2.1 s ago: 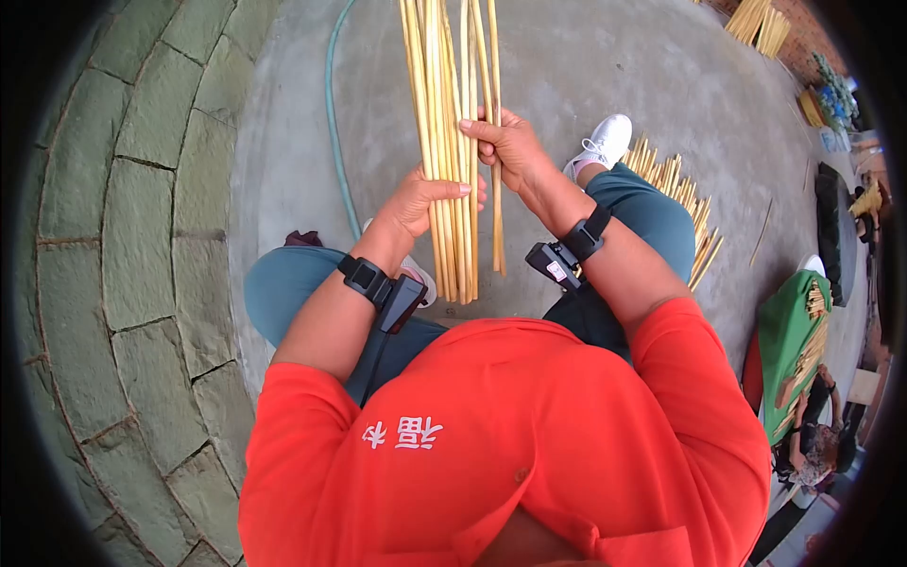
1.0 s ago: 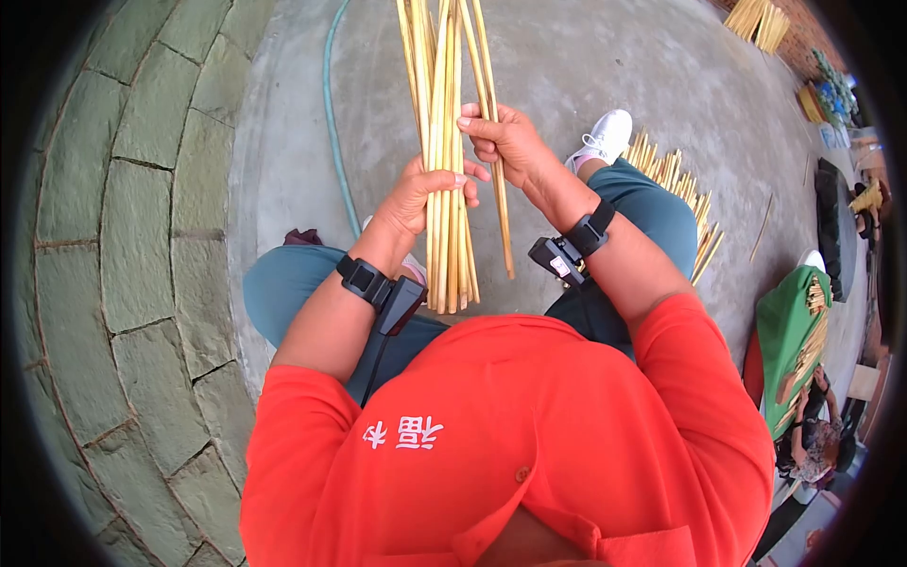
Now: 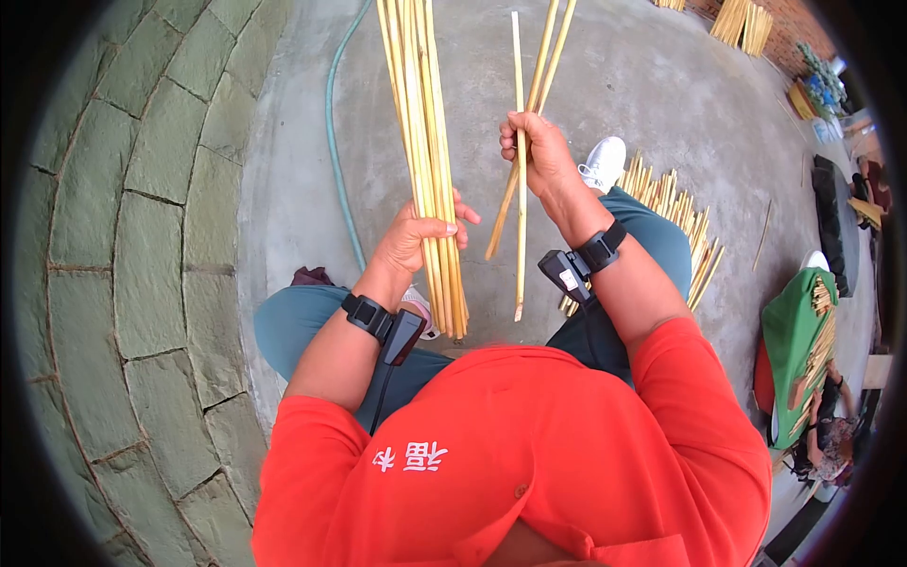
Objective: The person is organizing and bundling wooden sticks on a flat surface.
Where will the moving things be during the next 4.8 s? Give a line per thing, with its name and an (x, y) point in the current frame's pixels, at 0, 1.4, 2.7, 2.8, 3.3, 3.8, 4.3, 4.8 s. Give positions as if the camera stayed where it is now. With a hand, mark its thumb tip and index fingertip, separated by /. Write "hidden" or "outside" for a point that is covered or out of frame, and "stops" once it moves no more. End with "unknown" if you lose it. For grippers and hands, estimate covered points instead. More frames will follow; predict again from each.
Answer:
bundle of pale wooden sticks: (428, 163) (456, 165) (452, 177) (461, 177) (450, 176) (449, 188) (449, 206) (446, 203)
left hand: (452, 225)/(459, 195) (471, 212)/(468, 184) (479, 211)/(466, 189) (482, 220)/(472, 194) (476, 214)/(479, 186) (472, 214)/(474, 191) (466, 196)/(465, 186) (464, 196)/(467, 186)
right hand: (508, 110)/(507, 113) (464, 145)/(467, 146) (464, 151)/(473, 152) (459, 160)/(469, 157) (464, 159)/(467, 159) (454, 162)/(465, 158) (456, 172)/(467, 167) (464, 168)/(467, 167)

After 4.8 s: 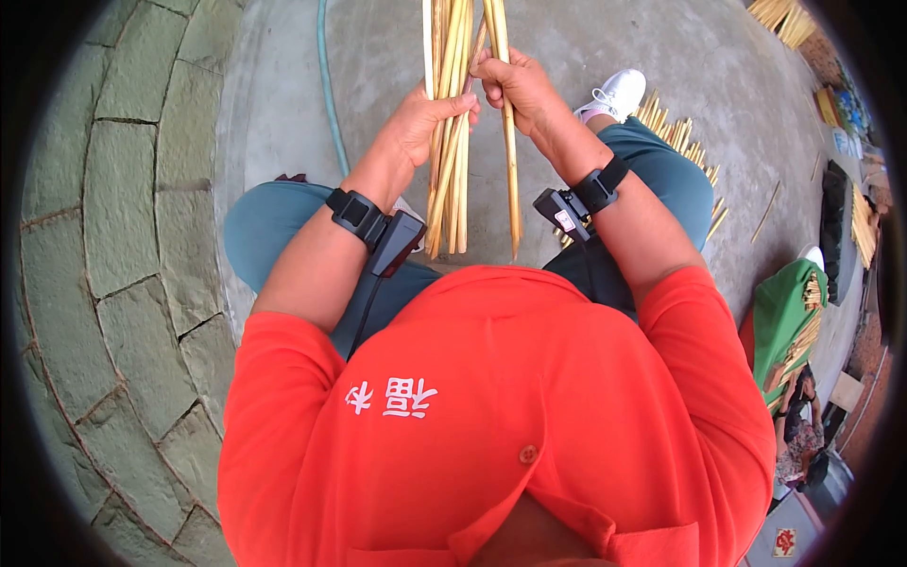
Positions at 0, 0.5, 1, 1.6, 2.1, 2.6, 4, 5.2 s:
bundle of pale wooden sticks: (451, 99) (453, 76) (480, 78) (434, 149) (453, 326) hidden hidden (616, 411)
left hand: (473, 91)/(476, 83) (486, 106)/(476, 78) (507, 134)/(484, 79) (489, 93)/(496, 74) (528, 109)/(505, 10) (505, 257)/outside unknown
right hand: (476, 63)/(478, 62) (469, 52)/(470, 63) (459, 78)/(468, 73) (488, 75)/(477, 74) (500, 83)/(501, 24) (432, 89)/outside unknown

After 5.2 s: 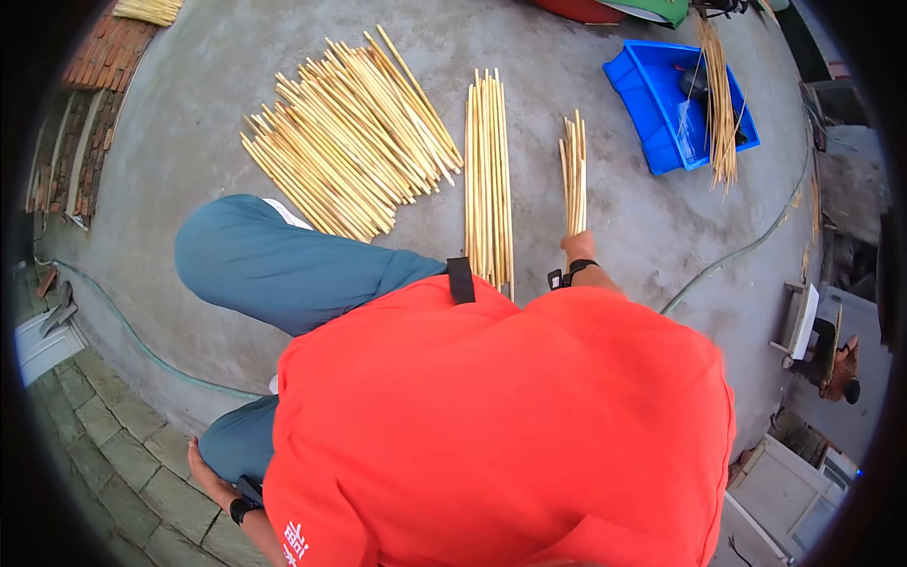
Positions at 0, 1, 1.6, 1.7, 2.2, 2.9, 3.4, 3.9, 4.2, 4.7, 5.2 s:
bundle of pale wooden sticks: (575, 220) (555, 214) (555, 212) (555, 208) (547, 187) hidden hidden hidden hidden hidden hidden
left hand: (190, 441)/(193, 433) (187, 444)/(189, 436) (187, 452)/(187, 446) (187, 445)/(187, 438) (189, 432)/(188, 424) (189, 449)/(185, 446) (337, 450)/(341, 447) (356, 426)/(354, 426) (321, 415)/(315, 414) (311, 412)/(303, 410) (312, 425)/(313, 425)
right hand: (563, 239)/(577, 235) (533, 232)/(573, 223) (537, 230)/(570, 215) (539, 224)/(568, 209) (437, 168)/(445, 161) (209, 214)/(198, 201) (179, 258)/(164, 243) (189, 270)/(169, 264) (188, 265)/(172, 254) (192, 247)/(182, 230) (191, 249)/(180, 231)

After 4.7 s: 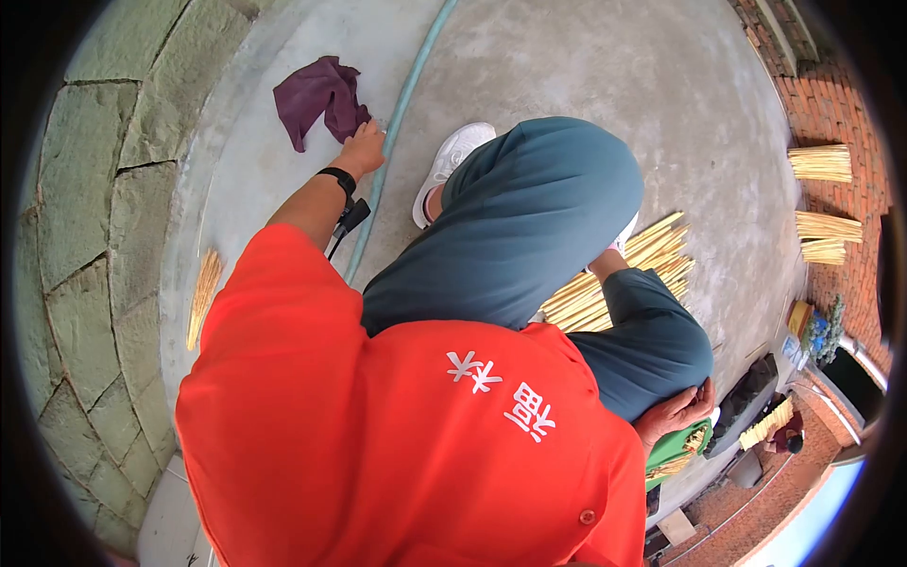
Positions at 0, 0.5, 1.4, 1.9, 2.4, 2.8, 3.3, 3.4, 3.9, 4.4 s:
dark purple cloth: (320, 96) (320, 96) (320, 96) (320, 96) (320, 96) (319, 102) (305, 119) (302, 133) (294, 157) (315, 163)
left hand: (378, 152)/(380, 133) (353, 138)/(350, 133) (379, 144)/(369, 147) (337, 187)/(335, 188) (325, 181)/(320, 180) (340, 141)/(321, 129) (306, 158)/(300, 164) (305, 177)/(300, 183) (302, 201)/(294, 202) (338, 201)/(335, 188)

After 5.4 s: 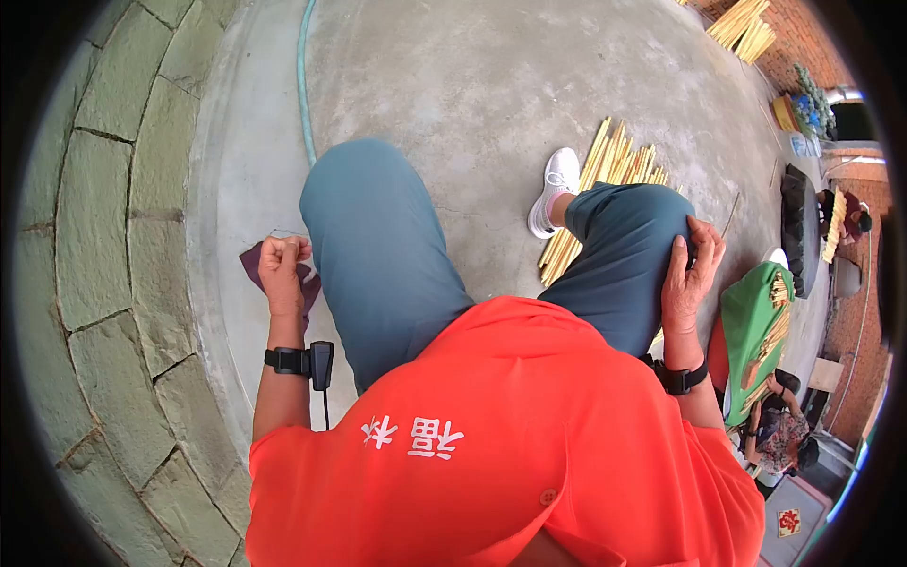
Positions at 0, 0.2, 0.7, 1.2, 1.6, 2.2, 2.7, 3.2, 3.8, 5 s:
small silvery object: hidden (256, 205) hidden hidden hidden hidden (250, 244) (283, 237) (298, 226) (278, 252)
left hand: (292, 236)/(290, 248) (254, 192)/(258, 205) (306, 210)/(291, 215) (286, 220)/(267, 226) (272, 221)/(259, 237) (272, 224)/(258, 234) (263, 226)/(253, 241) (305, 224)/(284, 230) (312, 222)/(292, 217) (291, 246)/(271, 247)
right hand: (686, 237)/(694, 219) (681, 230)/(692, 209) (655, 187)/(662, 174) (664, 192)/(668, 182) (669, 195)/(672, 187) (672, 197)/(674, 189) (673, 196)/(678, 188) (657, 202)/(662, 178) (643, 199)/(637, 171) (450, 101)/(459, 82)

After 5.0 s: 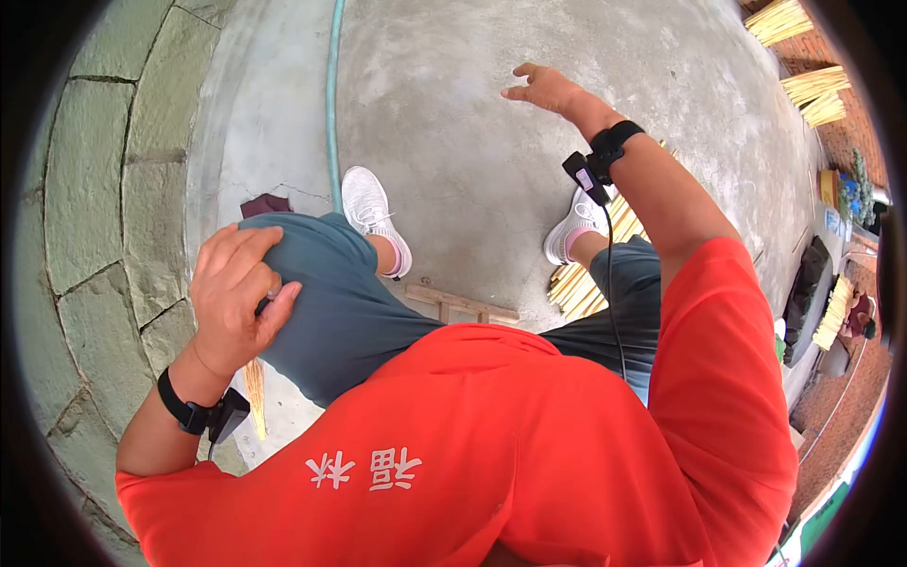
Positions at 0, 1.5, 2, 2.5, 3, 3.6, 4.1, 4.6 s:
left hand: (287, 283)/(263, 288) (329, 249)/(320, 230) (370, 275)/(364, 257) unknown
right hand: (504, 96)/(518, 73) (712, 312)/(686, 251) (710, 292)/(683, 229) (782, 265)/(777, 231) (816, 329)/(814, 323) (862, 254)/(857, 255) unknown

